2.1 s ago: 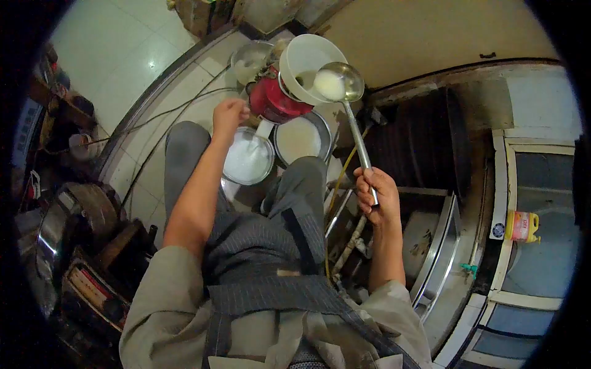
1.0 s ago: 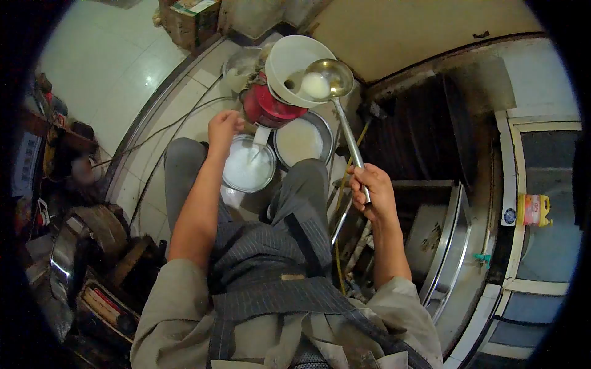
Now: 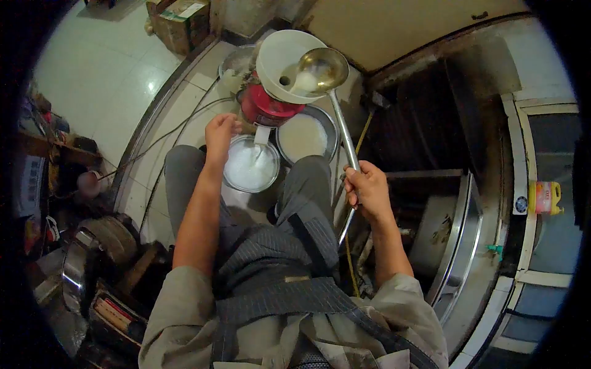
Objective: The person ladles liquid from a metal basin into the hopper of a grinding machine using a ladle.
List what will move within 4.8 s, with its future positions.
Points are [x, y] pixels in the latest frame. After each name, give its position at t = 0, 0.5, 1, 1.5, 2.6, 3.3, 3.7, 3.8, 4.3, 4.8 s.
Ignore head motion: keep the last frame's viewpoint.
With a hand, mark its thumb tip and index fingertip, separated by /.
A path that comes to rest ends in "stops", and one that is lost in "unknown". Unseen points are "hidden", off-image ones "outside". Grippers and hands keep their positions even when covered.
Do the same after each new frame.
long-handled metal ladle: [336, 104] [347, 108] [336, 154] [312, 158] [373, 134] [347, 105] [339, 109] [339, 110] [340, 110] [335, 112]
left hand: [232, 117]/[236, 116] [239, 115]/[242, 116] [228, 120]/[241, 114] [229, 110]/[242, 103] [212, 109]/[225, 104] [204, 108]/[216, 104] [201, 107]/[212, 104] stops
right hand: [348, 170]/[347, 173] [350, 183]/[350, 181] [327, 177]/[331, 179] [309, 179]/[308, 181] [390, 170]/[382, 174] [388, 160]/[373, 165] [376, 164]/[362, 171] [375, 164]/[362, 171] [374, 164]/[362, 171] [370, 165]/[358, 171]

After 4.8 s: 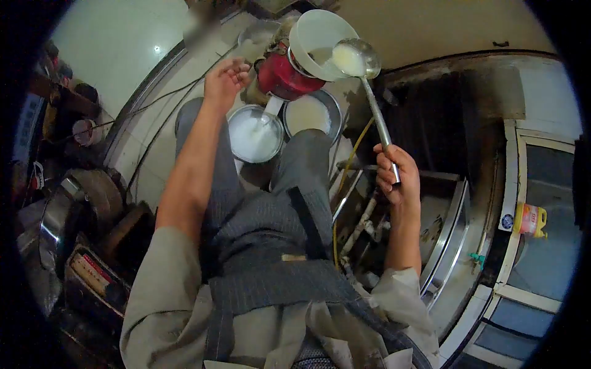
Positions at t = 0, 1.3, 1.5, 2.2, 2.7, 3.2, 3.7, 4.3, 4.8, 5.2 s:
long-handled metal ladle: [368, 91] [369, 88] [369, 88] [368, 87] [370, 88] [369, 86] [369, 86] [366, 93] [347, 130] [333, 130]
left hand: [229, 61]/[240, 60] [229, 61]/[240, 60] [230, 60]/[241, 59] [230, 60]/[241, 59] [230, 60]/[242, 59] [231, 60]/[243, 59] [231, 59]/[243, 59] [238, 62]/[248, 61] [250, 66]/[261, 64] [263, 65]/[272, 64]
right hand: [393, 145]/[379, 149] [390, 143]/[379, 148] [390, 143]/[379, 148] [386, 143]/[377, 148] [385, 142]/[374, 147] [381, 142]/[374, 146] [375, 141]/[372, 148] [362, 161]/[363, 157] [334, 154]/[336, 156] [321, 148]/[323, 151]

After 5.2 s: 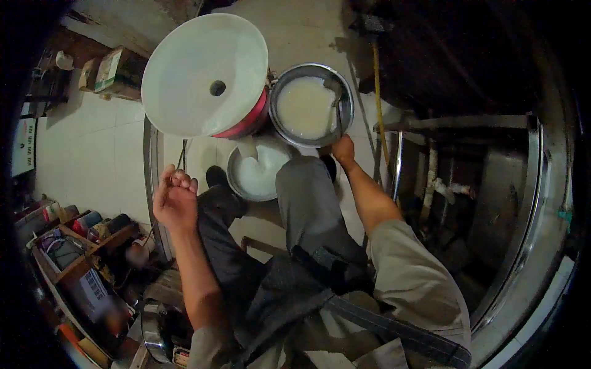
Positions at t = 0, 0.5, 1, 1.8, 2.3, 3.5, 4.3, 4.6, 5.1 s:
long-handled metal ladle: [337, 107] [306, 122] [333, 129] [316, 169] [225, 200] [219, 194] [220, 192] [220, 190] [221, 184]
left hand: [162, 184]/[170, 166] [163, 182]/[172, 165] [162, 182]/[171, 167] [152, 195]/[159, 183] [150, 197]/[156, 185] stops
right hand: [335, 139]/[341, 138] [318, 149]/[319, 153] [352, 166]/[354, 174] [432, 249]/[403, 260] [343, 268]/[331, 265] [326, 264]/[322, 260] [320, 261]/[319, 257] [320, 259]/[319, 256] [319, 254]/[318, 251]

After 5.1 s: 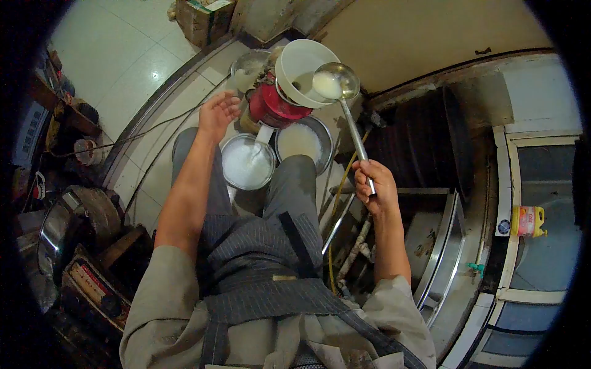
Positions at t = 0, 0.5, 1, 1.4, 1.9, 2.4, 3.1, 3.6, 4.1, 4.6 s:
long-handled metal ladle: [347, 112] [346, 110] [346, 109] [346, 109] [346, 109] [347, 113] [328, 164] [303, 163] [327, 154] [378, 140]
left hand: [221, 95]/[231, 92] [221, 94]/[232, 92] [221, 94]/[232, 92] [222, 94]/[232, 92] [224, 93]/[234, 92] [232, 95]/[242, 94] [244, 98]/[253, 97] [251, 98]/[260, 97] [244, 97]/[254, 97] [242, 95]/[250, 95]
right hand: [364, 161]/[357, 167] [362, 160]/[356, 165] [359, 159]/[354, 164] [358, 160]/[354, 164] [354, 162]/[353, 169] [343, 175]/[344, 175] [317, 188]/[320, 190] [298, 181]/[297, 182] [322, 180]/[322, 183] [384, 175]/[378, 178]

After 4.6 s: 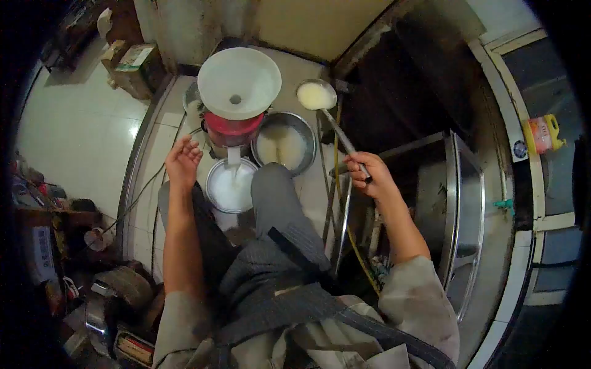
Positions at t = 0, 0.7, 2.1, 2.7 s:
long-handled metal ladle: [331, 119] [282, 104] [271, 117] [272, 114]
right hand: [353, 154]/[348, 161] [336, 147]/[326, 157] [318, 156]/[311, 165] [317, 156]/[312, 164]

